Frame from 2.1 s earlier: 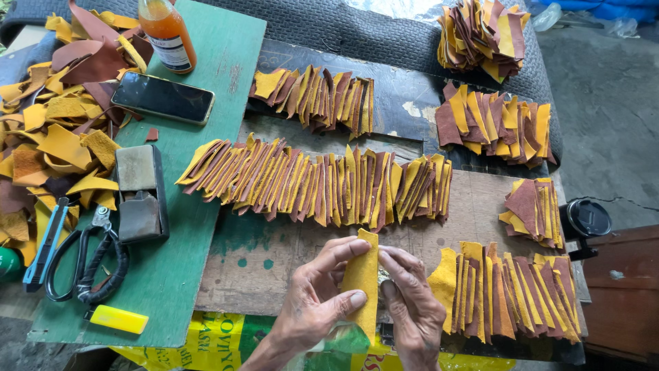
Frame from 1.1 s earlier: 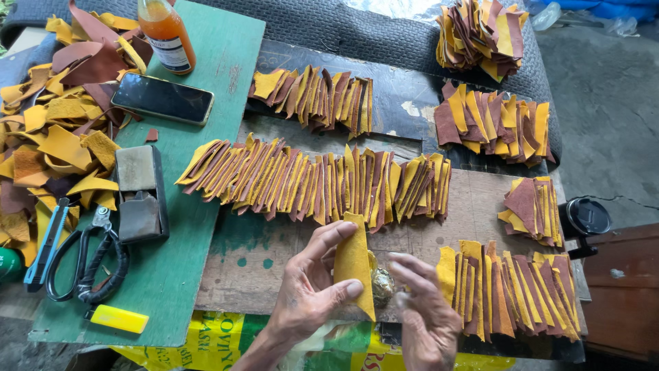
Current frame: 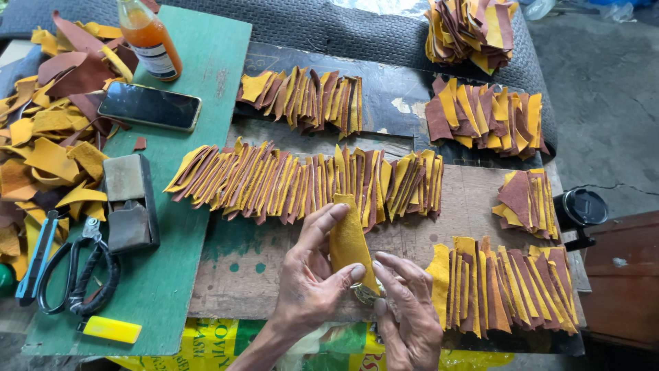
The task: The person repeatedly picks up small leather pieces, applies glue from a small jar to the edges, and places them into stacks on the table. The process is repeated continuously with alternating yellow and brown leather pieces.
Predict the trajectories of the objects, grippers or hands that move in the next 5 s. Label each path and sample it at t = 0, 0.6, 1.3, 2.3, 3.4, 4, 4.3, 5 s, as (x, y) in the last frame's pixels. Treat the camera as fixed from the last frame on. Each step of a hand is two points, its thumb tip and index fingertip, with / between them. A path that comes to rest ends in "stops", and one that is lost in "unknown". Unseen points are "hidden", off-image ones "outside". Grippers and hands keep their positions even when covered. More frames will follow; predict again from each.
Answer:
yellow leather piece: (350, 243) (442, 180) (523, 198) (515, 200) stops
brown leather piece: (438, 120) (438, 120) (438, 120) (438, 120) (444, 90) (434, 196) (375, 227) (325, 251)
left hand: (364, 269)/(342, 205) (447, 211)/(440, 147) (517, 191)/(520, 173) (508, 167)/(519, 159) (433, 103)/(433, 97) (403, 200)/(420, 175) (367, 242)/(374, 213) (323, 262)/(326, 229)
right hand: (379, 304)/(378, 270) (458, 280)/(460, 239) (556, 204)/(587, 169) (523, 200)/(552, 156) (544, 196)/(579, 157) (454, 191)/(479, 154) (403, 237)/(429, 189) (383, 294)/(358, 288)

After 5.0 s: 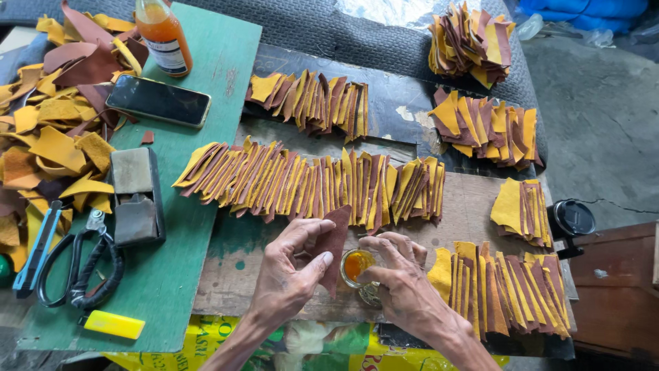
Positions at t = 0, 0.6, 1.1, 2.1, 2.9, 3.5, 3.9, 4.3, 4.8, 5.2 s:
brown leather piece: (332, 247) (329, 279) (344, 289) (338, 266) (347, 256) (342, 259) (374, 289) (365, 249) (417, 232) (497, 192)
left hand: (330, 258)/(333, 226) (328, 292)/(335, 246) (345, 304)/(352, 255) (345, 280)/(338, 229) (358, 284)/(340, 220) (349, 279)/(336, 223) (373, 308)/(373, 255) (373, 266)/(359, 219) (425, 254)/(427, 205) (484, 191)/(508, 167)
right hand: (384, 290)/(361, 285) (368, 274)/(366, 249) (366, 277)/(371, 239) (382, 301)/(380, 283) (371, 311)/(370, 275) (382, 313)/(373, 296) (392, 301)/(397, 242) (429, 325)/(434, 285) (484, 324)/(496, 281) (578, 308)/(615, 271)

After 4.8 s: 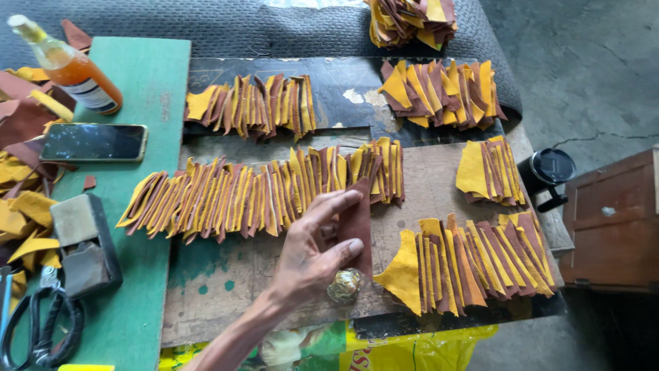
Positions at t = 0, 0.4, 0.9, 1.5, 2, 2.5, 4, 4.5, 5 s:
brown leather piece: (355, 227) (446, 165) (468, 167) (473, 172) stops
yellow triangular leather piece: (396, 87) (396, 87) (396, 87) (396, 87) (402, 82) (395, 77) (254, 254) (249, 281) (264, 301)
left hand: (365, 249)/(362, 196) (434, 165)/(455, 134) (463, 164)/(465, 147) (463, 164)/(470, 158) (402, 82)/(398, 86) (400, 91)/(391, 100) (253, 245)/(255, 218) (251, 284)/(251, 251) (264, 305)/(266, 266)
right hand: (438, 309)/(447, 262) (534, 277)/(570, 230) (514, 168)/(545, 126) (491, 167)/(506, 124) (486, 170)/(502, 125) (486, 166)/(499, 124) (351, 278)/(316, 269) (349, 286)/(320, 283) (342, 291)/(319, 291)

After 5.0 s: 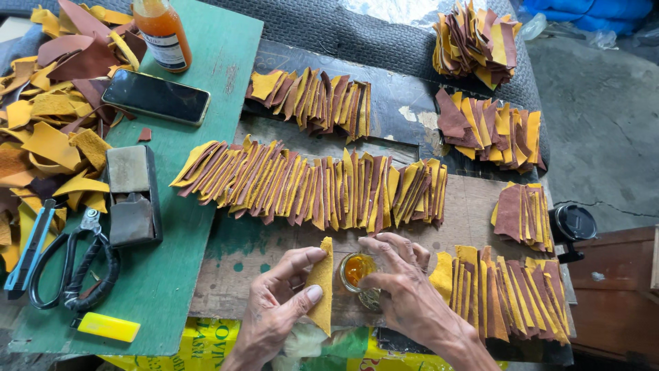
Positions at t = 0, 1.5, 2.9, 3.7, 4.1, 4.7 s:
yellow triangular leather piece: (320, 289) (338, 292) (327, 264) (333, 256) (351, 246) (501, 198)
left hand: (320, 292)/(323, 256) (338, 298)/(341, 253) (333, 277)/(323, 225) (340, 274)/(321, 218) (360, 266)/(339, 210) (489, 197)/(508, 172)
right hand: (384, 296)/(363, 291) (368, 297)/(354, 273) (353, 321)/(349, 290) (356, 316)/(361, 293) (369, 322)/(377, 284) (576, 233)/(599, 206)

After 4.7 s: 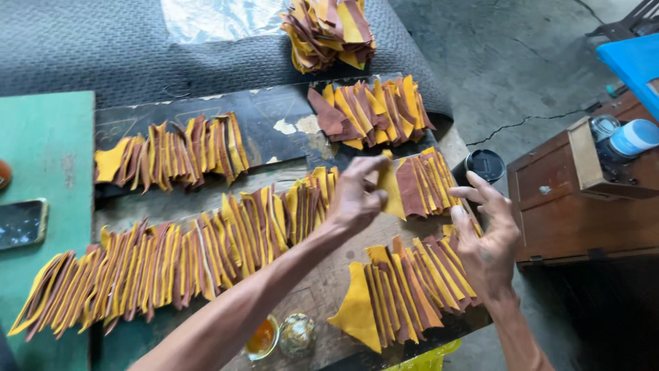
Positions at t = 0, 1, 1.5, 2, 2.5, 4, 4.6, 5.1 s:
yellow triangular leather piece: (390, 190) (419, 191) stops
long notched brown leather piece: (327, 115) (327, 115) (348, 113) (325, 90) (343, 207) outside outside outside
left hand: (379, 193)/(388, 161) (410, 184)/(419, 167) (350, 139)/(340, 124) (326, 102)/(328, 94) (337, 273)/(335, 255) outside/(174, 350) outside/(182, 352) outside/(201, 362)
right hand: (458, 208)/(469, 175) (431, 194)/(439, 151) (427, 195)/(430, 150) (423, 183)/(441, 142) (356, 245)/(386, 192) (288, 354)/(265, 361) (282, 351)/(261, 358) outside/(210, 333)

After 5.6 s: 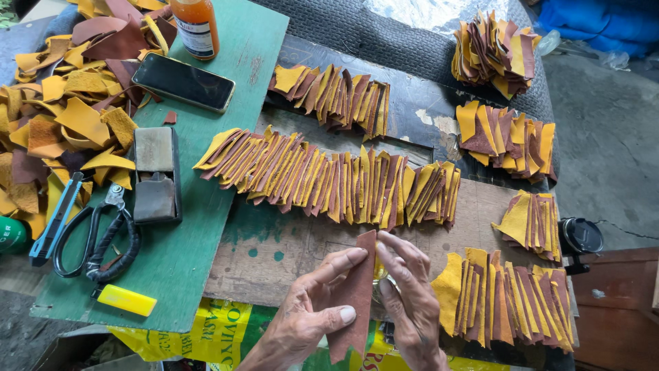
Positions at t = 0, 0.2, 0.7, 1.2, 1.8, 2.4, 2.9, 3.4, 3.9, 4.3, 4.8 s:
long notched brown leather piece: (353, 296) (352, 295) (352, 294) (351, 291) (349, 280) (347, 268) (345, 264) (338, 257) (353, 277) (348, 271) (362, 292)
left hand: (350, 314)/(363, 257) (349, 314)/(363, 256) (351, 312)/(363, 254) (351, 311)/(360, 251) (350, 296)/(348, 237) (352, 285)/(343, 227) (349, 280)/(338, 223) (344, 274)/(329, 218) (354, 293)/(352, 234) (351, 288)/(348, 229) (360, 299)/(367, 246)
right hand: (382, 282)/(379, 247) (384, 286)/(377, 254) (390, 280)/(380, 256) (388, 287)/(374, 270) (386, 302)/(385, 273) (370, 323)/(369, 283) (369, 325)/(371, 284) (368, 332)/(370, 299) (391, 314)/(382, 254) (381, 331)/(371, 285) (415, 301)/(403, 252)

